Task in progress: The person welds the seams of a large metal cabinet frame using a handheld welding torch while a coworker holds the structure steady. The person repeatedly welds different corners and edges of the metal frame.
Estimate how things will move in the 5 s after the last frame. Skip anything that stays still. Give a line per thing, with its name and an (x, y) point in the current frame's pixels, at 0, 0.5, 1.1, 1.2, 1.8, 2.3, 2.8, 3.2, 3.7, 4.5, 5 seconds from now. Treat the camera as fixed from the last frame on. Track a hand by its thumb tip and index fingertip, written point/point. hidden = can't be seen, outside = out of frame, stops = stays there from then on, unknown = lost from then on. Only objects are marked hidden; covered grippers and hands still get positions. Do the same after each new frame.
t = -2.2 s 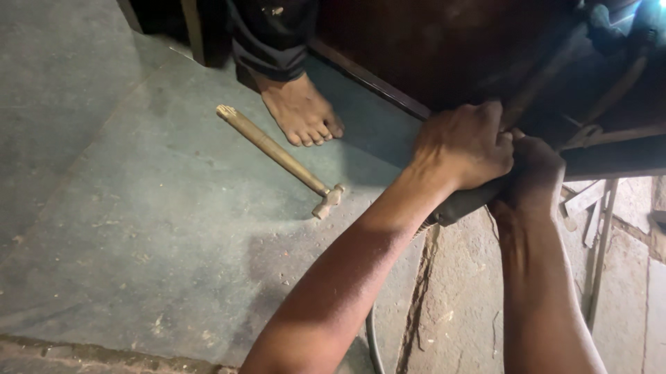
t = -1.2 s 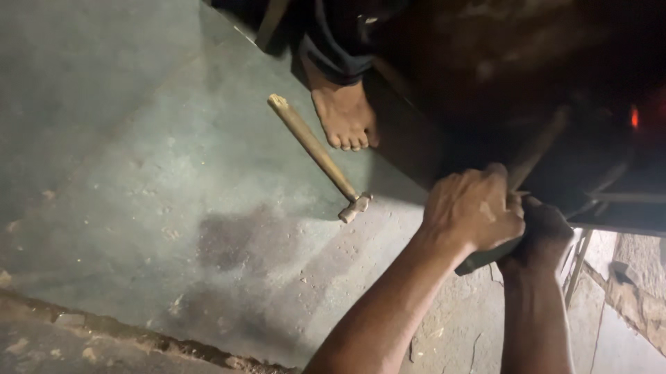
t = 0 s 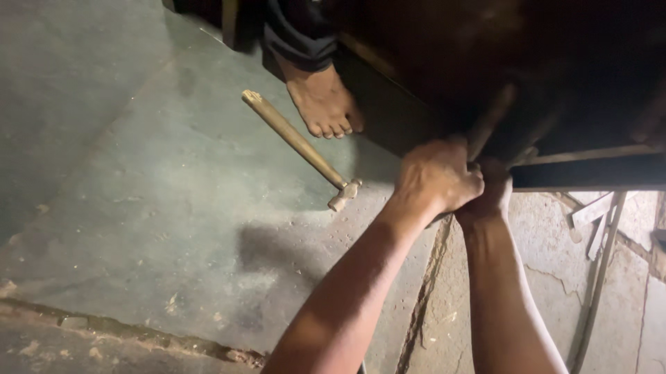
welding torch with curved neck and cable: (489, 171) (489, 161) (488, 164) (488, 170) (468, 175) (439, 174) (433, 174) (433, 174) (438, 174) (434, 172) (433, 169)
ball-peen hammer with long wooden handle: (463, 166) (457, 164) (452, 165) (451, 166) (442, 173) (412, 173) (407, 172) (406, 172) (407, 175) (408, 177) (404, 171)
left hand: (471, 172)/(457, 165) (471, 173)/(452, 165) (461, 166)/(442, 155) (459, 172)/(447, 161) (454, 170)/(437, 162) (424, 170)/(409, 163) (417, 165)/(405, 160) (415, 167)/(403, 162) (420, 174)/(406, 169) (419, 173)/(407, 176) (412, 174)/(403, 171)
right hand: (487, 158)/(473, 135) (474, 151)/(469, 147) (472, 152)/(474, 148) (477, 156)/(472, 145) (463, 155)/(451, 146) (430, 160)/(426, 152) (426, 154)/(427, 148) (426, 151)/(428, 145) (429, 158)/(429, 145) (426, 157)/(428, 150) (424, 153)/(426, 149)

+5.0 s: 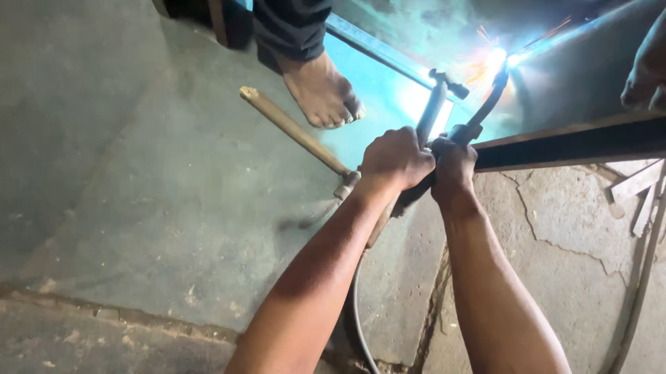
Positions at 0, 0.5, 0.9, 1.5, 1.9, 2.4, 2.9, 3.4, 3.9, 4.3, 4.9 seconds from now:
welding torch with curved neck and cable: (447, 149) (443, 146) (444, 146) (455, 157) (441, 167) (452, 185) (412, 230) (616, 371) outside outside outside
ball-peen hammer with long wooden handle: (413, 154) (411, 157) (410, 158) (395, 158) (387, 164) (387, 151) (324, 171) (422, 237) (485, 231) (526, 241) (478, 212)
left hand: (421, 156)/(413, 154) (418, 159)/(408, 153) (420, 157)/(408, 152) (413, 153)/(395, 153) (405, 157)/(395, 159) (403, 148)/(390, 144) (344, 182)/(339, 171) (433, 252)/(429, 239) (496, 247)/(486, 232) (526, 258)/(527, 238) (471, 226)/(472, 217)
right hand: (436, 133)/(438, 129) (434, 135)/(440, 137) (430, 136)/(439, 134) (448, 143)/(449, 134) (431, 146)/(426, 143) (445, 166)/(440, 161) (410, 219)/(406, 201) (636, 354)/(629, 348) outside outside outside

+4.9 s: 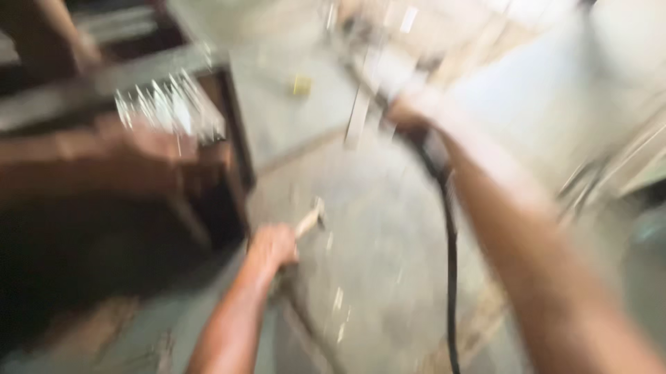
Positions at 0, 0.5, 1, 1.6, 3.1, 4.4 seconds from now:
welding torch with curved neck and cable: (411, 125) (379, 182) (363, 225) (372, 246) (284, 217) (289, 220)
ball-peen hammer with long wooden handle: (285, 244) (313, 209) (319, 274) (302, 284) (271, 283) (269, 280)
left hand: (291, 257)/(288, 250) (327, 205)/(312, 199) (329, 257)/(320, 257) (307, 269)/(300, 279) (271, 264)/(273, 270) (271, 261)/(268, 273)
right hand: (391, 116)/(391, 111) (362, 181)/(361, 173) (349, 214)/(342, 216) (352, 232)/(350, 247) (272, 228)/(281, 209) (274, 233)/(283, 210)

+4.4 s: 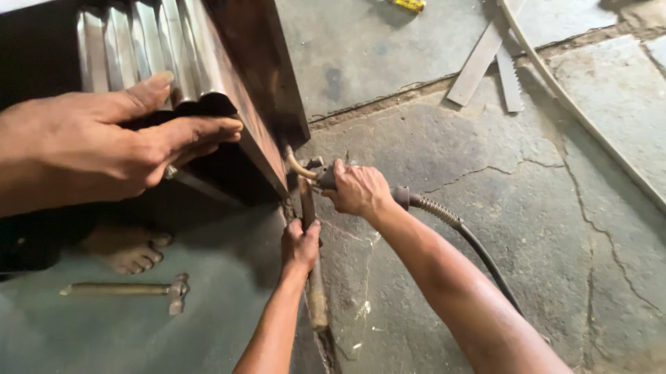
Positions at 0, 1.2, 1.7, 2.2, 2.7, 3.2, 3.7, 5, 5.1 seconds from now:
welding torch with curved neck and cable: (349, 184) (342, 184) (339, 184) (351, 198) (350, 196) (343, 184) stops
right hand: (328, 194)/(346, 170) (323, 193)/(341, 172) (318, 195)/(337, 166) (329, 206)/(354, 194) (328, 205)/(353, 193) (318, 194)/(342, 167) (317, 193)/(339, 156) (319, 192)/(340, 168) (320, 192)/(340, 167)

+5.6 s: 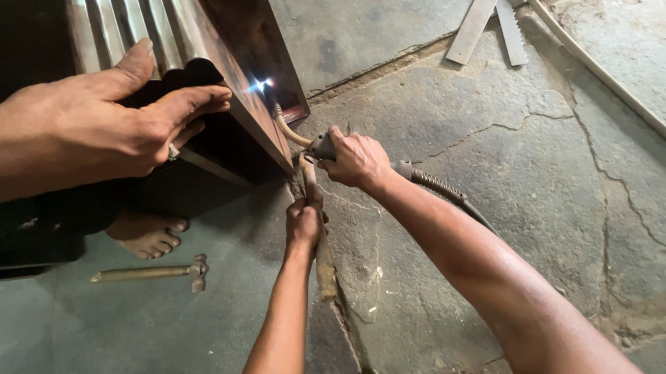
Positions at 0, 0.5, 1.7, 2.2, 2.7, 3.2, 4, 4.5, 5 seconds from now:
welding torch with curved neck and cable: (341, 152) (359, 148) (341, 137) (342, 134) (342, 135) (341, 139) (341, 139) (341, 139) (346, 127)
ball-peen hammer with long wooden handle: (316, 218) (318, 213) (314, 206) (320, 205) (321, 205) (317, 202) (311, 194) (306, 190) (308, 179)
left hand: (317, 197)/(322, 207) (317, 190)/(323, 203) (312, 177)/(319, 193) (318, 175)/(324, 191) (318, 178)/(324, 193) (314, 175)/(320, 190) (310, 169)/(314, 182) (301, 160)/(307, 175) (301, 148)/(305, 164)
right hand: (322, 165)/(338, 137) (338, 164)/(354, 148) (321, 151)/(336, 110) (327, 149)/(335, 108) (327, 148)/(338, 109) (320, 150)/(340, 121) (319, 153)/(337, 125) (317, 155)/(335, 116) (322, 142)/(338, 98)

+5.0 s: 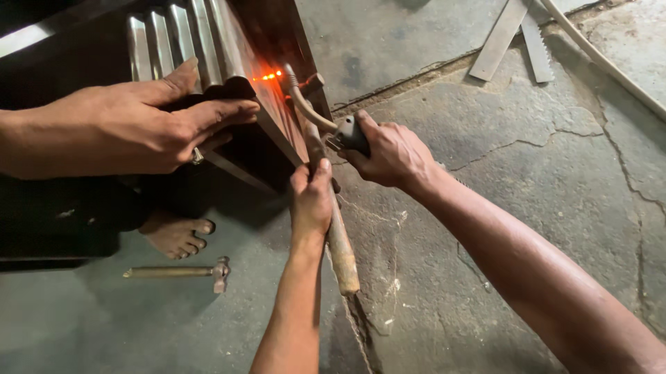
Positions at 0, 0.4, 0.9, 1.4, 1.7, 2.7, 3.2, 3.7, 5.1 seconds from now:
welding torch with curved neck and cable: (367, 140) (360, 137) (359, 139) (358, 139) (358, 139) (396, 181) (400, 195) (376, 180) (368, 175)
ball-peen hammer with long wooden handle: (329, 189) (325, 189) (328, 192) (332, 197) (335, 198) (355, 232) (359, 246) (357, 265) (351, 245)
left hand: (324, 159)/(326, 174) (321, 159)/(326, 175) (324, 163)/(332, 174) (329, 168)/(337, 179) (334, 170)/(340, 183) (359, 210)/(359, 221) (368, 235)/(357, 235) (370, 263)/(365, 270) (360, 239)/(358, 244)
right hand: (343, 153)/(361, 113) (340, 155)/(354, 107) (340, 154)/(356, 104) (338, 154)/(354, 109) (335, 155)/(356, 110) (371, 193)/(387, 173) (379, 205)/(397, 193) (358, 193)/(374, 162) (354, 189)/(364, 158)

